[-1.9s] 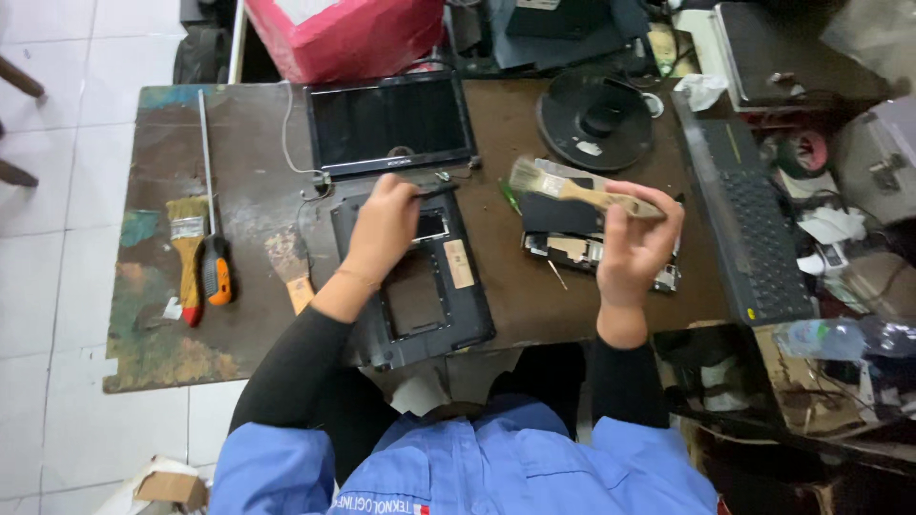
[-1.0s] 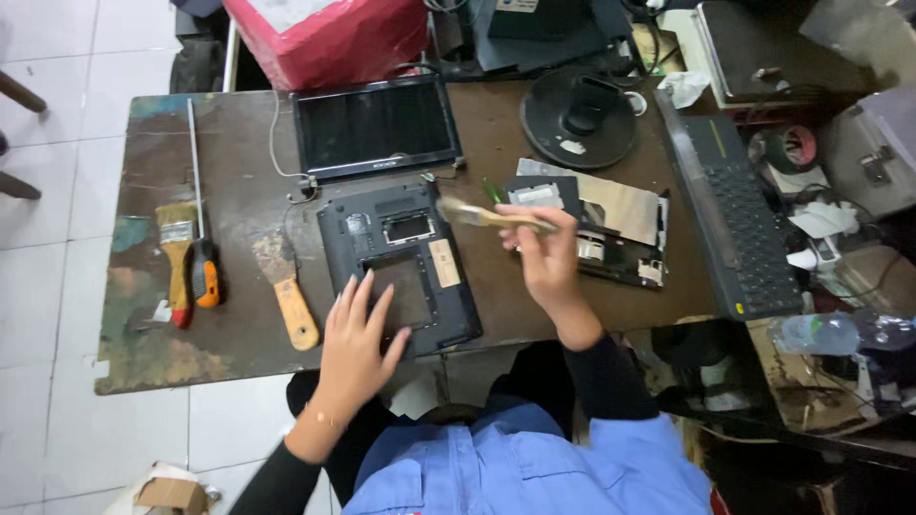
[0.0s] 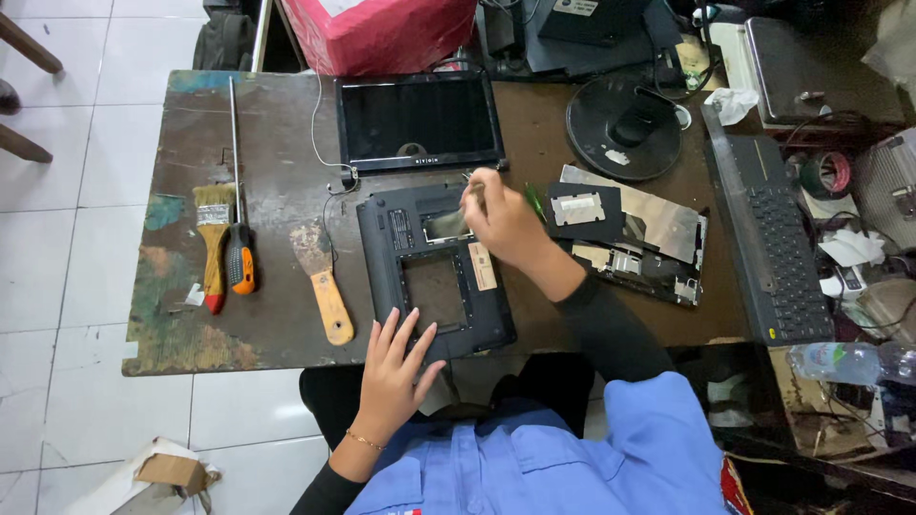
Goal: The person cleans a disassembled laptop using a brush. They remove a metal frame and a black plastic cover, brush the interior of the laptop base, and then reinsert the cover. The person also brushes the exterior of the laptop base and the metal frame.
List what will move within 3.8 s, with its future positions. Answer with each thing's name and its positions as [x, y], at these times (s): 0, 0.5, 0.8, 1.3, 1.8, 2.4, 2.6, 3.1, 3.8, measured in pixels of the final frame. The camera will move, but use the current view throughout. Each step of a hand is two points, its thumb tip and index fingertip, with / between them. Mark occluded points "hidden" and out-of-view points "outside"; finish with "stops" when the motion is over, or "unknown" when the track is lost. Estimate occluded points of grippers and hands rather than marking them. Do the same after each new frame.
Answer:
plain wooden-handled paintbrush: [462, 209] [466, 199] [453, 177] [480, 185] [479, 198] [477, 215] [468, 218] [479, 211] [507, 213]
black laptop base: [435, 275] [436, 272] [435, 274] [436, 274] [436, 276] [438, 276] [436, 279] [437, 268] [442, 257]
left hand: [442, 361]/[436, 327] [445, 359]/[437, 327] [443, 359]/[437, 327] [443, 361]/[437, 328] [444, 362]/[436, 329] [444, 361]/[437, 330] [444, 364]/[437, 332] [418, 268]/[390, 192] [409, 253]/[380, 171]
right hand: [472, 200]/[470, 186] [465, 194]/[466, 177] [456, 194]/[454, 187] [482, 185]/[482, 176] [460, 189]/[459, 181] [470, 215]/[473, 205] [475, 206]/[477, 200] [489, 210]/[486, 202] [516, 234]/[514, 229]

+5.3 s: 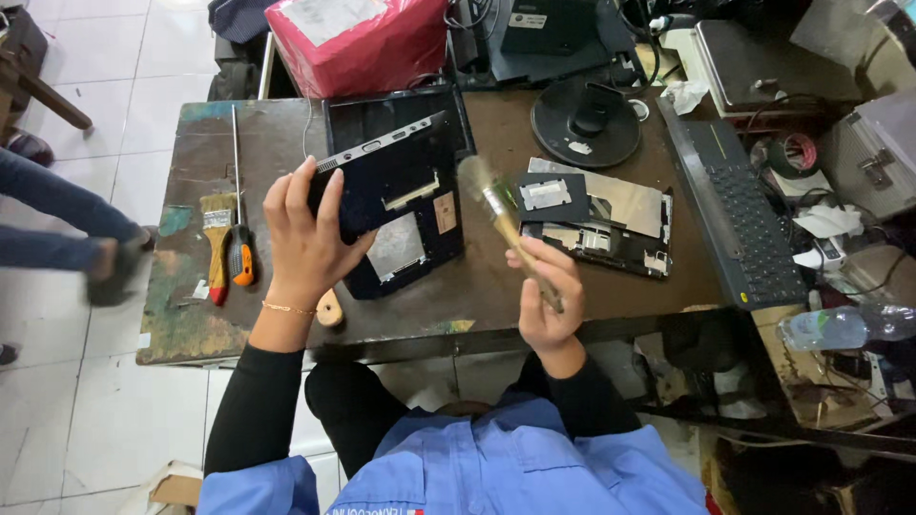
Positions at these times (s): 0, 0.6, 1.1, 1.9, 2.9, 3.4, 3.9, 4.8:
plain wooden-handled paintbrush: [507, 227] [481, 229] [426, 259] [456, 239] [501, 199] [493, 196] [431, 244] [445, 189]
black laptop base: [392, 207] [391, 209] [389, 206] [393, 207] [389, 199] [389, 200] [386, 195] [376, 193]
left hand: [372, 219]/[339, 171] [376, 228]/[349, 189] [376, 229]/[345, 197] [380, 228]/[352, 198] [374, 218]/[343, 187] [377, 218]/[345, 188] [373, 217]/[341, 185] [369, 209]/[333, 181]
right hand: [528, 278]/[535, 266] [488, 288]/[481, 287] [463, 308]/[455, 303] [486, 281]/[486, 275] [521, 246]/[516, 236] [502, 260]/[499, 249] [465, 286]/[460, 273] [475, 228]/[466, 214]

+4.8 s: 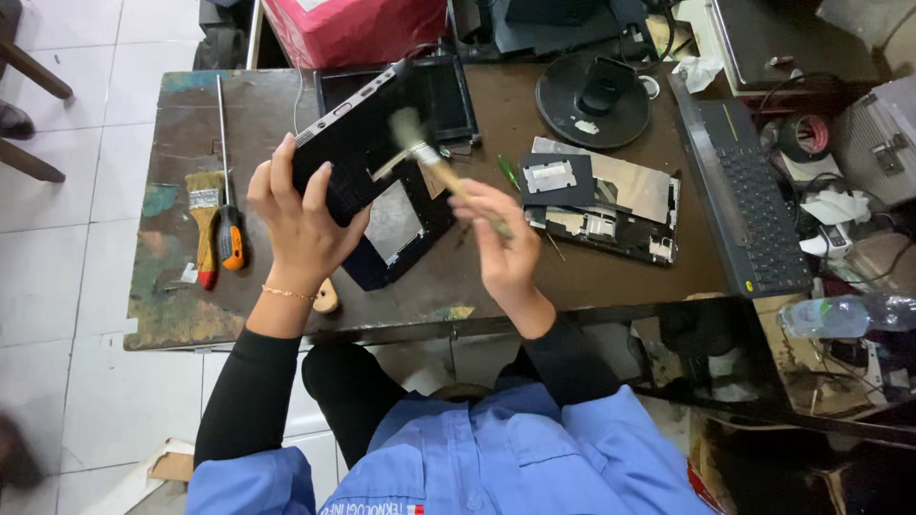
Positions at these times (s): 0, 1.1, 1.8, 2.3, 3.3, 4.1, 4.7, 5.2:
plain wooden-handled paintbrush: [447, 175] [445, 255] [494, 249] [515, 239] [419, 153] [513, 216] [574, 293] [560, 297]
black laptop base: [372, 176] [343, 204] [377, 226] [417, 232] [417, 235] [415, 235] [413, 227] [406, 223]
left hand: [364, 193]/[325, 164] [332, 209]/[257, 188] [359, 240]/[276, 206] [402, 246]/[331, 210] [381, 292]/[337, 246] [368, 288]/[353, 263] [411, 284]/[407, 257] [424, 292]/[415, 256]
right hand: [478, 217]/[468, 201] [479, 235]/[472, 236] [531, 252]/[530, 246] [542, 249]/[545, 242] [436, 163]/[436, 154] [566, 208]/[564, 203] [618, 242]/[612, 250] [597, 253]/[591, 260]

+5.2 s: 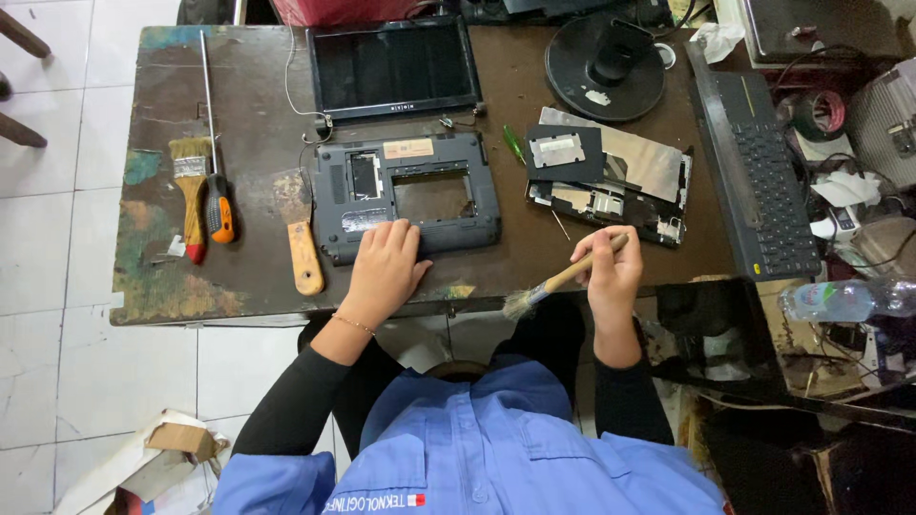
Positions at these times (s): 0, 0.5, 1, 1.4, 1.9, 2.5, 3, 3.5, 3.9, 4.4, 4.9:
plain wooden-handled paintbrush: [564, 276] [569, 279] [557, 232] [530, 214] [545, 214] [515, 187] [380, 139] [387, 139] [367, 153] [374, 115] [365, 110]
left hand: [423, 268]/[414, 231] [425, 263]/[419, 229] [438, 266]/[422, 227] [438, 263]/[427, 231] [446, 258]/[453, 232] [464, 254]/[471, 223] [414, 266]/[411, 233] [411, 269]/[411, 237] [411, 267]/[411, 234] [376, 258]/[368, 228] [367, 265]/[364, 240]
right hand: [605, 231]/[598, 238] [615, 234]/[606, 241] [606, 236]/[607, 227] [563, 240]/[560, 229] [586, 236]/[583, 224] [538, 206]/[543, 193] [395, 132]/[393, 121] [397, 129]/[397, 119] [381, 129]/[385, 118] [386, 110]/[387, 103] [374, 115]/[373, 106]

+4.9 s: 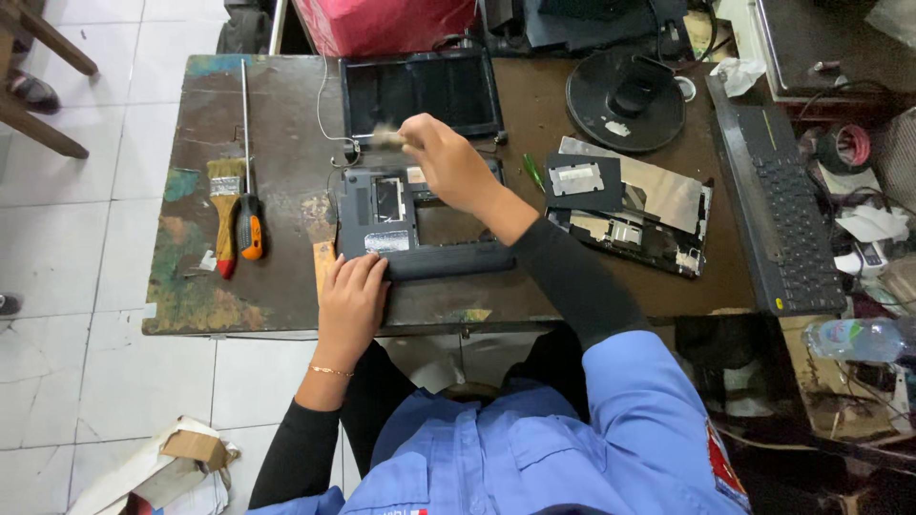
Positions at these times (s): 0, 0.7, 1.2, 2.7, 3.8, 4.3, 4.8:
plain wooden-handled paintbrush: [395, 139] [394, 189] [385, 145] [447, 171] [455, 288] [453, 306] [528, 205]
left hand: [387, 284]/[386, 260] [385, 285]/[378, 257] [385, 286]/[380, 259] [346, 271]/[349, 257] [339, 290]/[332, 274] [399, 292]/[396, 267] [373, 292]/[364, 265]
right hand: [403, 143]/[403, 135] [399, 160]/[396, 149] [394, 122]/[397, 113] [462, 164]/[459, 154] [455, 330]/[458, 317] [461, 355]/[461, 353] [515, 268]/[521, 241]

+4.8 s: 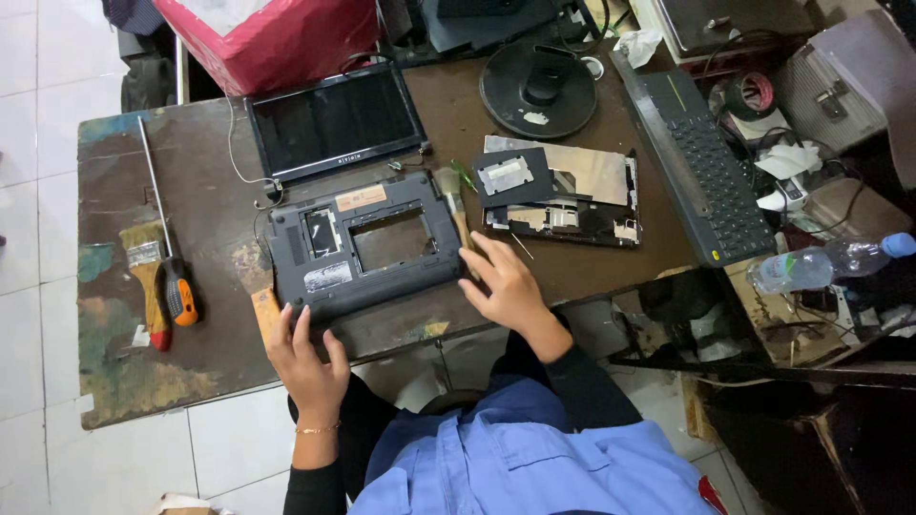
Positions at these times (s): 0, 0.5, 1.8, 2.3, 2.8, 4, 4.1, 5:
small black foil-backed cover: [512, 177] [511, 181] [529, 194] [422, 235] [394, 300] [361, 280] [362, 279] [333, 232]
left hand: [323, 332]/[306, 309] [319, 335]/[302, 315] [322, 340]/[307, 320] [394, 293]/[383, 263] [370, 305]/[359, 285] [361, 312]/[347, 287] [362, 311]/[349, 285] [288, 324]/[282, 303]
right hand: [461, 278]/[460, 251] [533, 196]/[522, 168] [547, 195]/[545, 191] [449, 249]/[447, 226] [414, 293]/[409, 286] [372, 316]/[350, 245] [373, 316]/[349, 245] [346, 255]/[328, 217]

